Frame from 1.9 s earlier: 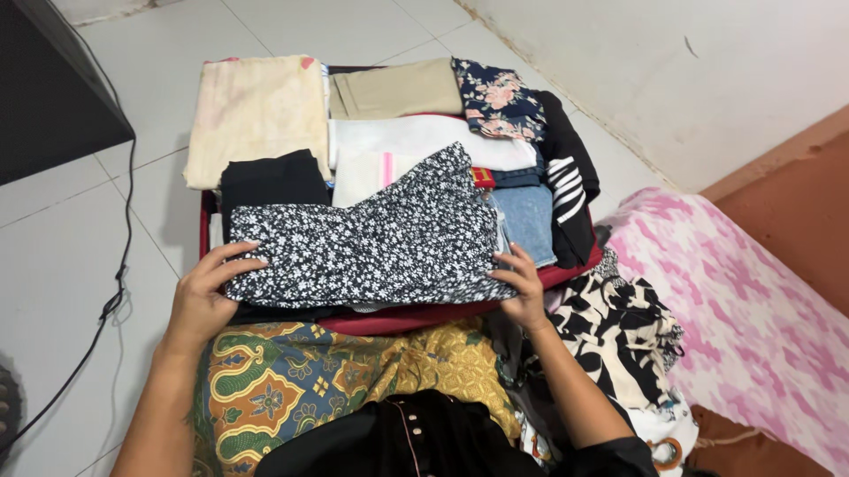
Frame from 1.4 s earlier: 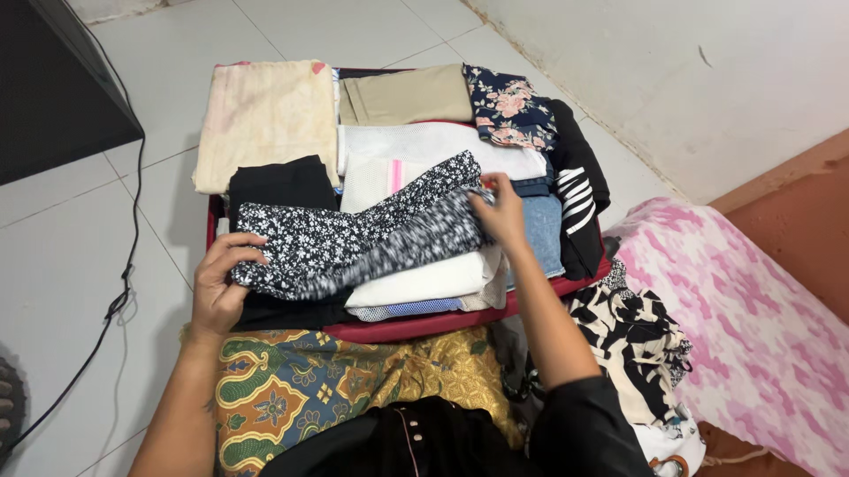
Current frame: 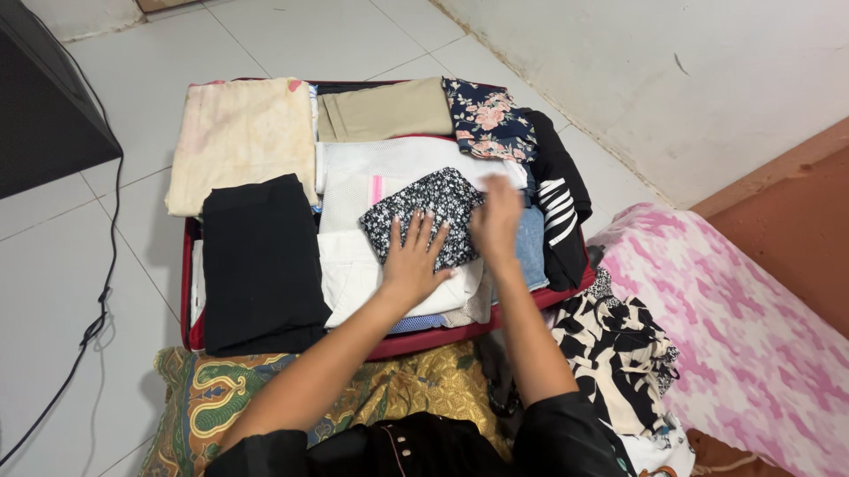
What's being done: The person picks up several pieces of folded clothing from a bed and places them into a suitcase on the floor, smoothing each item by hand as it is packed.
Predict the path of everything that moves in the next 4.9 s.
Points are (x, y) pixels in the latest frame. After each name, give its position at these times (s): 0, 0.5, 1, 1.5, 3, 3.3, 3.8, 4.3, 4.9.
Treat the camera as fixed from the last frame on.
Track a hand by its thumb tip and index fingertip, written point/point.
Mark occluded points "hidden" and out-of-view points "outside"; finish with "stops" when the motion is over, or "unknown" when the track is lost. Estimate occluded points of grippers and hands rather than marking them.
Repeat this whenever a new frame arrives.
navy garment with small white flowers: (424, 216) (423, 223) (427, 221) (543, 277) (523, 165) (530, 177) (518, 183) stops
black and cream leaf-print shorts: (613, 351) (613, 351) (613, 351) (613, 351) (613, 351) (613, 351) (610, 344) (620, 340) (579, 272)
left hand: (456, 271)/(443, 222) (435, 259)/(396, 221) (419, 245)/(405, 227) (565, 359)/(586, 319) (540, 239)/(521, 186) (529, 244)/(516, 196) (527, 298)/(534, 257) (553, 319)/(560, 275) (579, 261)/(580, 179)
right hand: (476, 207)/(479, 179) (430, 215)/(433, 186) (446, 207)/(452, 188) (586, 280)/(568, 278) (530, 196)/(545, 174) (528, 236)/(543, 215) (628, 330)/(662, 326) (665, 330)/(672, 325) (666, 248)/(689, 205)

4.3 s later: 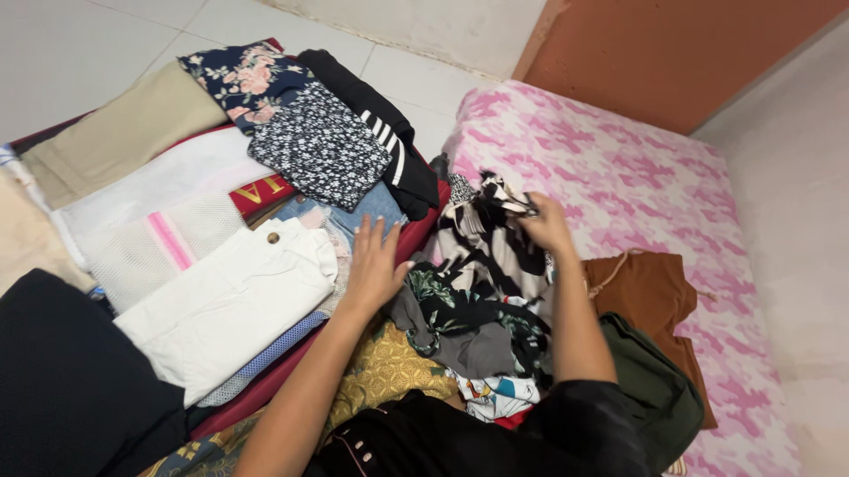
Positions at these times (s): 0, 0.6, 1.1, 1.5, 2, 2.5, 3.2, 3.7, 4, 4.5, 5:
black and cream leaf-print shorts: (491, 238) (390, 223) (271, 301) (275, 295) (274, 246) (262, 264) (228, 324) (200, 266) (191, 263) (200, 187) (179, 273)
left hand: (412, 265)/(395, 221) (358, 223)/(305, 136) (150, 262)/(111, 213) (167, 257)/(124, 238) (14, 245)/outside (19, 246)/outside (211, 229)/(169, 198) (13, 226)/(1, 207) outside outside (14, 408)/outside
right hand: (512, 215)/(516, 207) (431, 165)/(428, 109) (309, 309)/(307, 265) (351, 309)/(342, 265) (444, 93)/(445, 76) (397, 120)/(404, 128) (210, 225)/(215, 195) (289, 197)/(300, 155) (301, 229)/(257, 102) (283, 85)/(263, 67) (203, 382)/(154, 381)

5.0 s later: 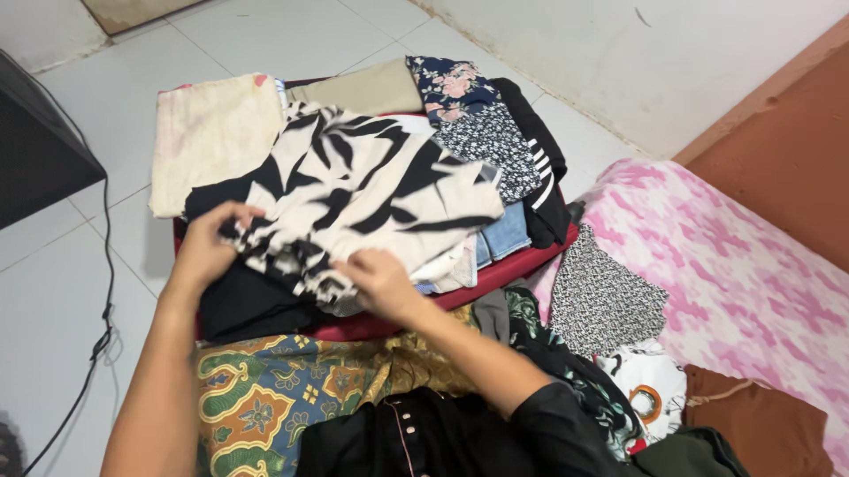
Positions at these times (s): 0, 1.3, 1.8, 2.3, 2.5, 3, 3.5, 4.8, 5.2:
black and cream leaf-print shorts: (365, 199) (317, 239) (296, 241) (277, 209) (268, 214) (276, 204) (269, 220) (286, 232) (284, 225)
left hand: (250, 239)/(247, 225) (275, 341)/(283, 320) (260, 347)/(252, 330) (197, 275)/(187, 280) (194, 272)/(168, 269) (209, 278)/(151, 266) (161, 285)/(123, 262) (262, 243)/(239, 211) (244, 256)/(192, 215)
right hand: (357, 280)/(336, 259) (416, 267)/(394, 246) (481, 231)/(453, 220) (319, 122)/(312, 100) (309, 147)/(297, 117) (241, 284)/(226, 223) (247, 310)/(227, 259) (327, 224)/(345, 187) (277, 251)/(288, 216)

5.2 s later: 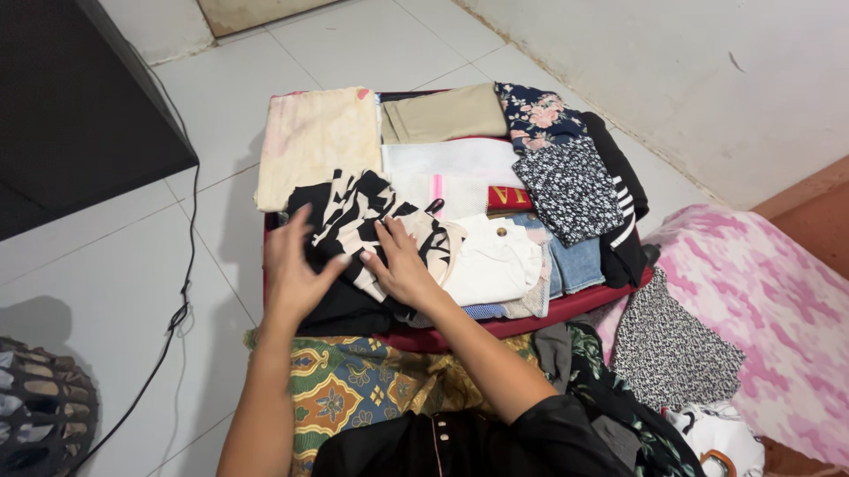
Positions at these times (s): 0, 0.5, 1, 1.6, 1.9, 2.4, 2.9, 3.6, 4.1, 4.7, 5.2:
black and cream leaf-print shorts: (378, 232) (383, 231) (407, 221) (592, 247) (610, 130) (577, 172) (575, 175) (566, 182) (576, 181) stops
left hand: (342, 256)/(305, 213) (356, 268)/(330, 226) (369, 246)/(362, 203) (498, 237)/(498, 211) (524, 209)/(511, 183) (539, 171)/(531, 163) (547, 151)/(533, 120) (572, 166)/(561, 145) (570, 179)/(556, 149) (585, 253)/(585, 215) (582, 276)/(589, 231)
right hand: (366, 255)/(378, 223) (369, 262)/(380, 216) (424, 216)/(407, 218) (672, 246)/(637, 226) (648, 181)/(627, 160) (594, 215)/(566, 206) (574, 157)/(591, 138) (565, 172)/(582, 147) (574, 194)/(596, 173) (628, 308)/(670, 306) (682, 342)/(685, 341)

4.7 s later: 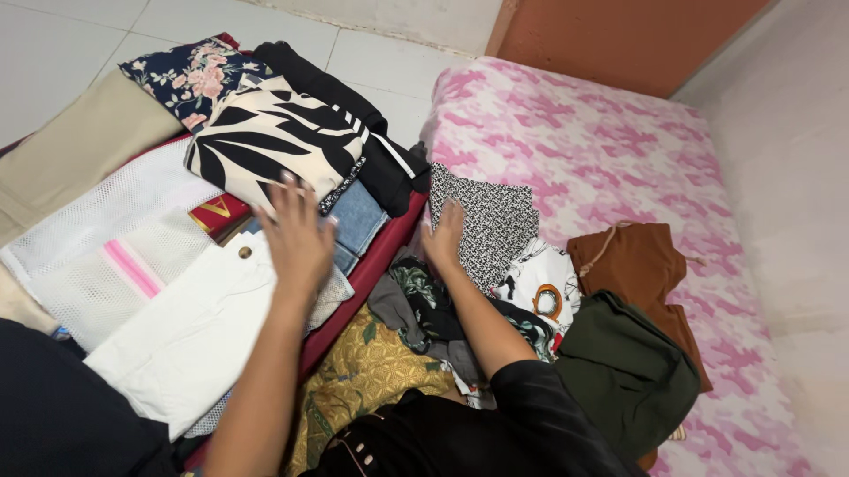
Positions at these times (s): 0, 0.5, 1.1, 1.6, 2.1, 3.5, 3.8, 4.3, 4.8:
black and white speckled garment: (484, 223) (486, 215) (471, 133) (259, 226) (183, 278) (213, 274) (199, 279) (204, 285) (195, 287)
left hand: (330, 219)/(300, 182) (344, 241)/(315, 196) (392, 271)/(345, 207) (197, 305)/(180, 273) (139, 375)/(85, 349) (121, 361)/(68, 349) (119, 378)/(62, 365) (153, 388)/(66, 381) (170, 405)/(134, 372)
right hand: (420, 223)/(448, 198) (476, 219)/(479, 214) (540, 188)/(516, 159) (314, 150)/(298, 128) (299, 315)/(258, 296) (285, 284)/(279, 269) (264, 254)/(277, 255) (262, 272)/(294, 220) (237, 282)/(266, 223)

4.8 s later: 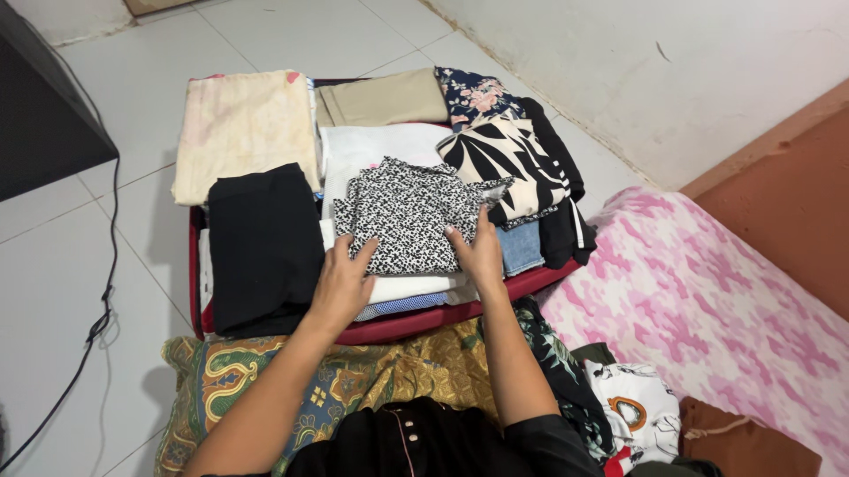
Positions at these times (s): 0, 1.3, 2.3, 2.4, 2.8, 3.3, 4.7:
black and white speckled garment: (411, 219) (406, 233) (368, 105) (367, 103) (360, 100) (369, 98) (376, 114)
black garment with green leaf print: (564, 378) (564, 378) hidden hidden hidden hidden (574, 349)
left hand: (371, 276)/(375, 240) (369, 260)/(366, 231) (336, 130)/(326, 96) (334, 130)/(324, 92) (327, 119)/(319, 72) (368, 132)/(360, 106) (494, 365)/(505, 337)
right hand: (447, 230)/(486, 206) (449, 235)/(459, 220) (410, 89)/(419, 86) (410, 85)/(418, 73) (389, 100)/(397, 77) (401, 127)/(410, 101) (556, 371)/(563, 347)

